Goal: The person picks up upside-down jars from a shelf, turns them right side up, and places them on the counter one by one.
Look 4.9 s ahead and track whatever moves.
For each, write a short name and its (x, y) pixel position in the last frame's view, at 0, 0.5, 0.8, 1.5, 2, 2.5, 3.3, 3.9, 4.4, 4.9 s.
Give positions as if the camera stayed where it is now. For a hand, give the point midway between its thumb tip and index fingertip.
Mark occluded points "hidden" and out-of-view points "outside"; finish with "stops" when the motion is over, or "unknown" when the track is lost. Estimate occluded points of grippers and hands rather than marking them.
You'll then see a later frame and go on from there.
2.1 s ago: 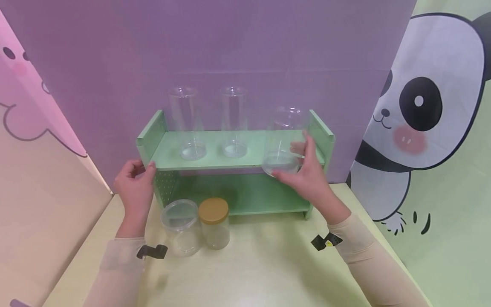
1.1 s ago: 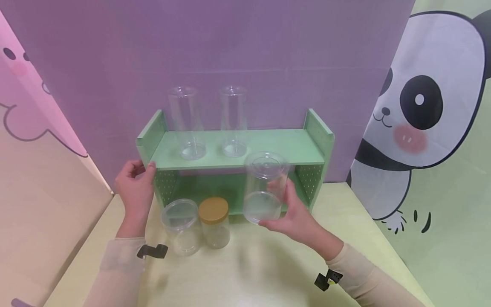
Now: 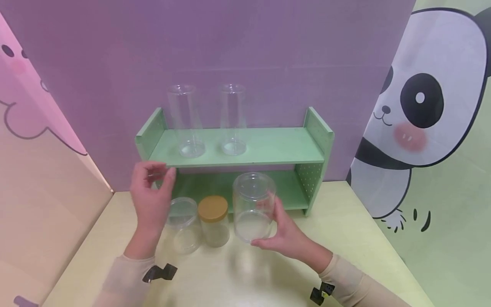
wide clear plastic jar: (253, 207) (248, 215) (246, 218) (242, 210) (249, 211) (249, 211) (259, 213) stops
left hand: (166, 167) (235, 191) (241, 196) (221, 193) (217, 204) (216, 208) (235, 228) (245, 234) (234, 224) (151, 167)
right hand: (251, 214) (246, 219) (244, 221) (253, 215) (262, 204) (265, 201) (267, 191) (253, 200) stops

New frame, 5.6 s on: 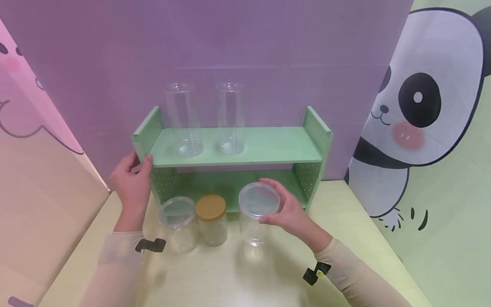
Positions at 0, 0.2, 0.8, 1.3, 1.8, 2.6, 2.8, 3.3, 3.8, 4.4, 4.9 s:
wide clear plastic jar: (257, 214) (252, 212) (246, 218) (243, 221) stops
right hand: (252, 199) (247, 198) (240, 201) (237, 206) (237, 207) (249, 183) (247, 165) (234, 139) (229, 133) (228, 132) (232, 137)

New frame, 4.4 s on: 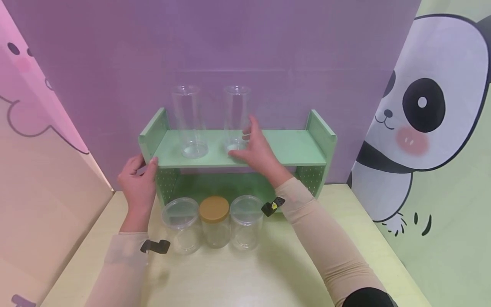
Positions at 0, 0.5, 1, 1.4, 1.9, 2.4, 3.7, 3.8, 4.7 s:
slim clear plastic jar: (237, 121) (244, 125) (248, 138) (253, 152) (257, 169) (259, 185) (246, 207) (246, 207) (246, 201)
left hand: (149, 155) (149, 156) (149, 155) (149, 155) (150, 155) (149, 155) (241, 174) (243, 177) (206, 192)
right hand: (233, 134) (236, 139) (241, 151) (245, 165) (249, 182) (251, 198) (240, 215) (239, 216) (268, 202)

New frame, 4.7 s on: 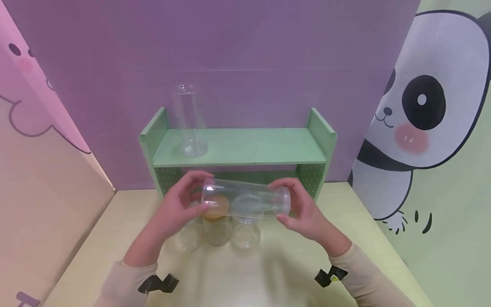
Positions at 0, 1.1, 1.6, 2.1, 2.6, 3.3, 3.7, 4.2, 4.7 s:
slim clear plastic jar: (246, 200) (256, 209) (257, 214) (269, 213) (277, 211) stops
left hand: (206, 191) (241, 229) (244, 231) (153, 160) (146, 152) stops
right hand: (268, 200) (259, 181) (250, 186) (261, 186) (269, 186) (270, 190) (269, 192) stops

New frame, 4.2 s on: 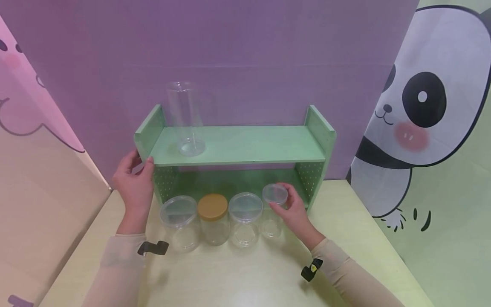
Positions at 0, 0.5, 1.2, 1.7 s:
right hand: (266, 194) (267, 195) (269, 195) (319, 160)

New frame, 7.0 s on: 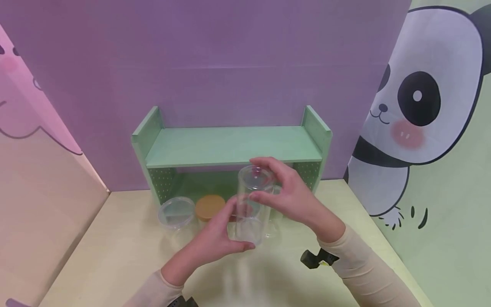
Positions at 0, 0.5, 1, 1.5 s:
tall clear plastic jar: (252, 206) (253, 205) (249, 204) (242, 202)
left hand: (246, 220) (244, 220) (222, 215) (206, 201)
right hand: (244, 178) (245, 180) (262, 185) (265, 197)

